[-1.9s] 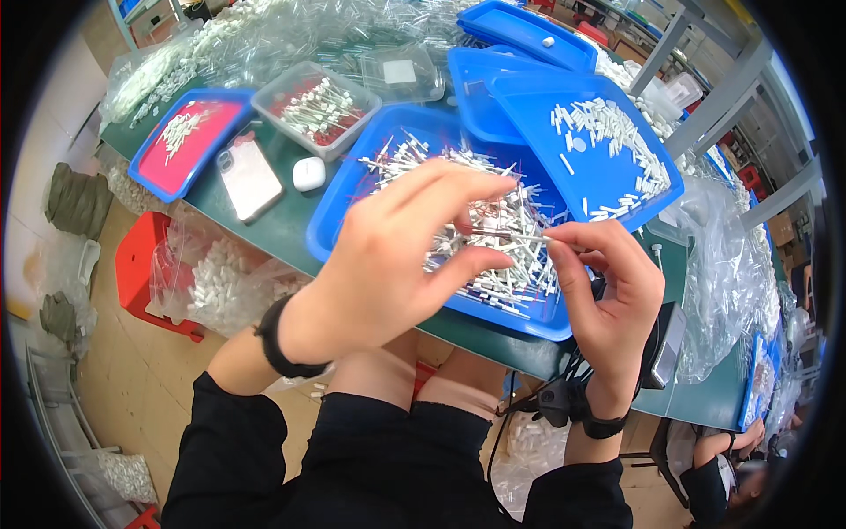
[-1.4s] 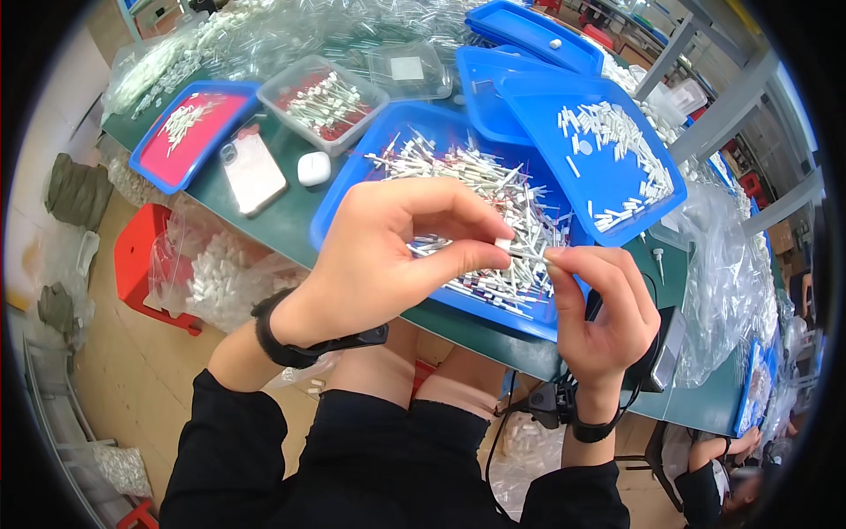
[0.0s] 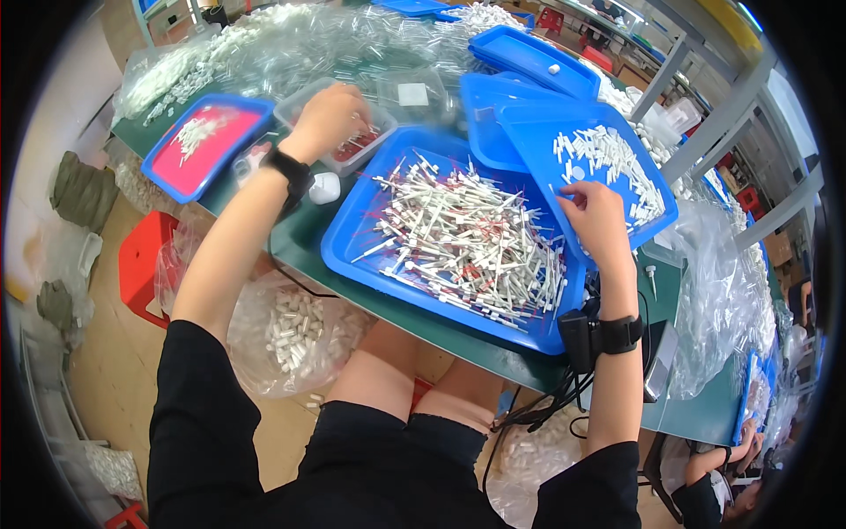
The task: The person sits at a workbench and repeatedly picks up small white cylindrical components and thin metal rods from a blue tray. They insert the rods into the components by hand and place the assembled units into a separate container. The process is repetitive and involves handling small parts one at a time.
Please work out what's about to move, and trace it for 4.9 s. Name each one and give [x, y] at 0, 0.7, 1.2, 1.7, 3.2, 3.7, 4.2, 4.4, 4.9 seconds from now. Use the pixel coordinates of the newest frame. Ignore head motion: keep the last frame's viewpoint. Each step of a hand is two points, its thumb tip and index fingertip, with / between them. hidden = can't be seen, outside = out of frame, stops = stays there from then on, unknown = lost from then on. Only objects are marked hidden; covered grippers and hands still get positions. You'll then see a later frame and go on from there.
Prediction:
thin white rod with collar and red tip: hidden hidden [336, 105] [446, 181] [480, 320] [468, 327] [438, 260] [440, 235] hidden
small white cylindrical sleeve: hidden [592, 188] [592, 205] [587, 253] [503, 322] [477, 334] hidden hidden hidden
left hand: [359, 124]/[363, 122] [353, 90]/[356, 83] [332, 110]/[341, 96] [410, 178]/[429, 161] [463, 352]/[483, 309] [449, 325]/[465, 311] [428, 267]/[443, 248] [441, 254]/[446, 215] [343, 125]/[348, 119]
right hand: [563, 201]/[565, 191] [599, 200]/[601, 185] [602, 219]/[602, 205] [589, 272]/[581, 246] [506, 324]/[510, 318] [462, 341]/[479, 317] [452, 276]/[455, 262] [457, 250]/[460, 238] [589, 194]/[602, 189]

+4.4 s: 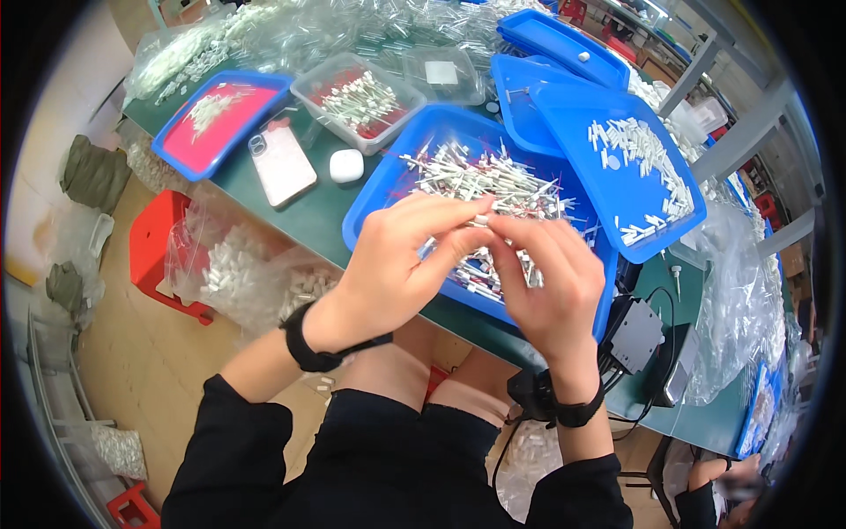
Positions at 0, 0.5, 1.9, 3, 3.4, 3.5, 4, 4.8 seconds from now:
thin white rod with collar and red tip: hidden hidden [429, 182] [514, 305] [514, 306] [504, 298] hidden hidden
left hand: [479, 240]/[486, 199] [369, 100]/[374, 95] [392, 168]/[399, 155] [499, 309]/[504, 295] [494, 310]/[494, 297] [488, 300]/[489, 286] [417, 153]/[413, 135] [366, 111]/[373, 97]
right hand: [496, 238]/[501, 225] [623, 188]/[636, 183] [595, 178]/[597, 172] [538, 316]/[544, 303] [525, 316]/[536, 301] [523, 307]/[536, 289] [631, 194]/[647, 180] [627, 210]/[622, 197]

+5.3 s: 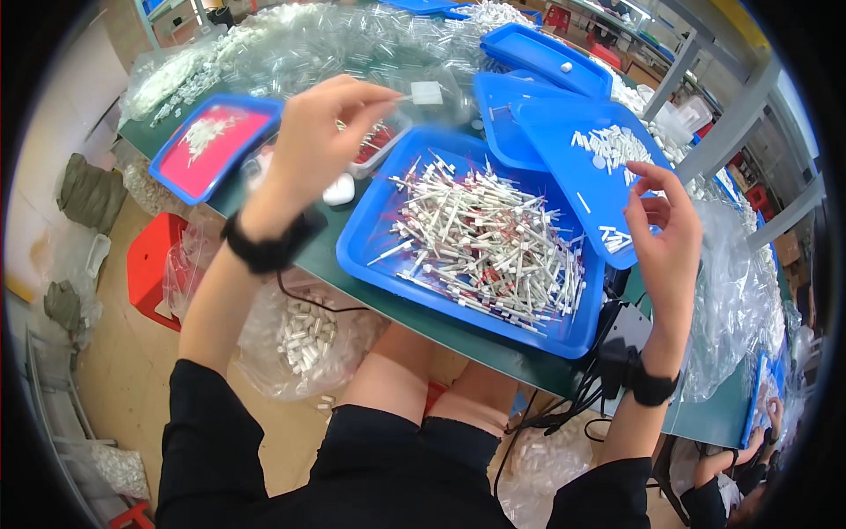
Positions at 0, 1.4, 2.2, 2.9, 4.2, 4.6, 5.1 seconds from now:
thin white rod with collar and red tip: [400, 99] [538, 276] [511, 295] hidden hidden hidden hidden
small white cylindrical sleeve: [632, 184] [550, 277] hidden hidden hidden hidden hidden
left hand: [385, 109]/[395, 97] [502, 295]/[538, 264] [483, 288]/[505, 274] [392, 445]/[394, 433] [383, 438]/[380, 429] [397, 374]/[389, 368] [451, 262]/[467, 227]
right hand: [630, 204]/[627, 177] [559, 282]/[560, 259] [529, 299]/[526, 281] [492, 220]/[503, 206] [367, 148]/[368, 141] [357, 138]/[372, 132] [465, 280]/[476, 267]

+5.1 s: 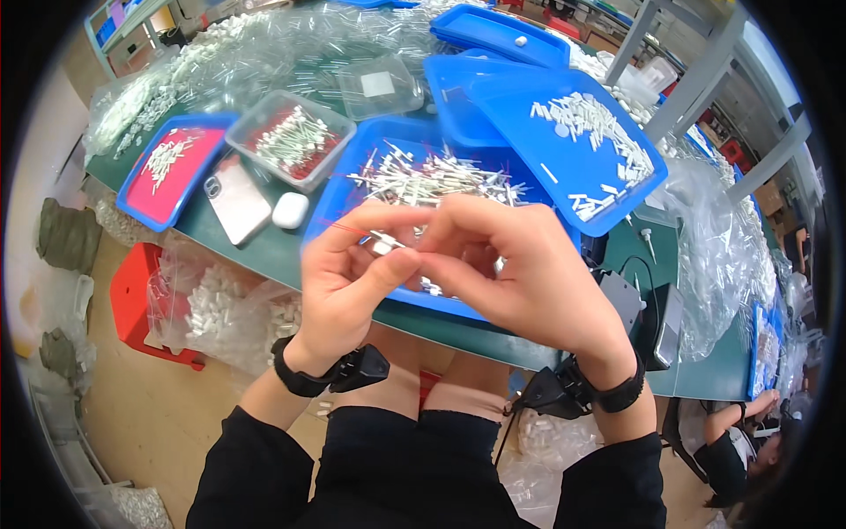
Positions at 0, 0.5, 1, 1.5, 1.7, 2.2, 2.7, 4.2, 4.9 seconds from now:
thin white rod with collar and red tip: [394, 245] [417, 257] [419, 285] [460, 317] [469, 308] [493, 319] [484, 327] hidden hidden
small white cylindrical sleeve: hidden [565, 198] [543, 275] [549, 321] [536, 306] [513, 316] [496, 331] hidden hidden
small white cylindrical sleeve: hidden hidden hidden hidden hidden hidden hidden [573, 181] [564, 219]
left hand: [405, 254]/[417, 215] [414, 250]/[405, 244] [440, 305]/[397, 284] [474, 332]/[443, 313] [470, 323]/[456, 307] [467, 318]/[487, 304] [457, 319]/[468, 313] [301, 107]/[296, 107] [408, 248]/[434, 233]
right hand: [421, 271]/[432, 255] [579, 195]/[577, 187] [559, 271]/[553, 251] [545, 328]/[544, 308] [547, 313]/[547, 298] [525, 318]/[526, 309] [496, 334]/[502, 316] [585, 187]/[589, 180] [580, 220]/[571, 202]

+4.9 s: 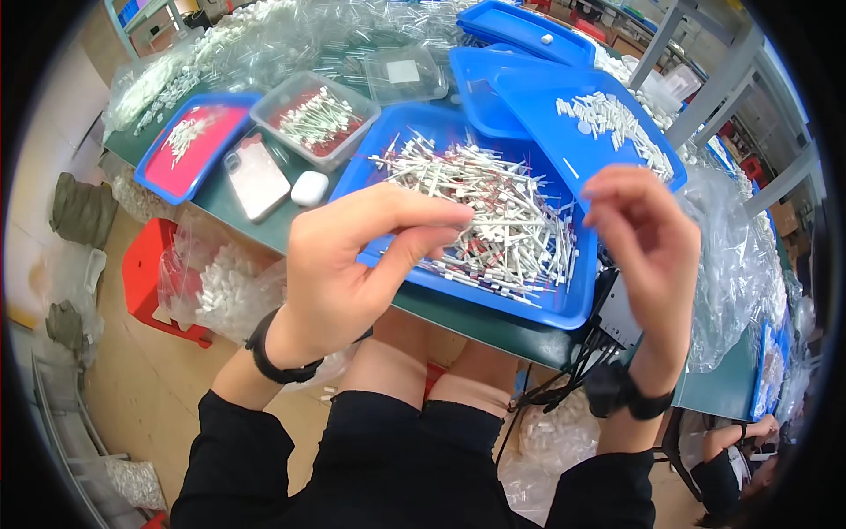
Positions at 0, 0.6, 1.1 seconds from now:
thin white rod with collar and red tip: [463, 226] [517, 278] [502, 276]
small white cylindrical sleeve: [581, 212] [555, 278] [514, 277]
left hand: [427, 223]/[453, 210] [460, 286]/[494, 272] [473, 277]/[479, 262]
right hand: [597, 210]/[589, 191] [553, 292]/[566, 264] [525, 281]/[529, 272]

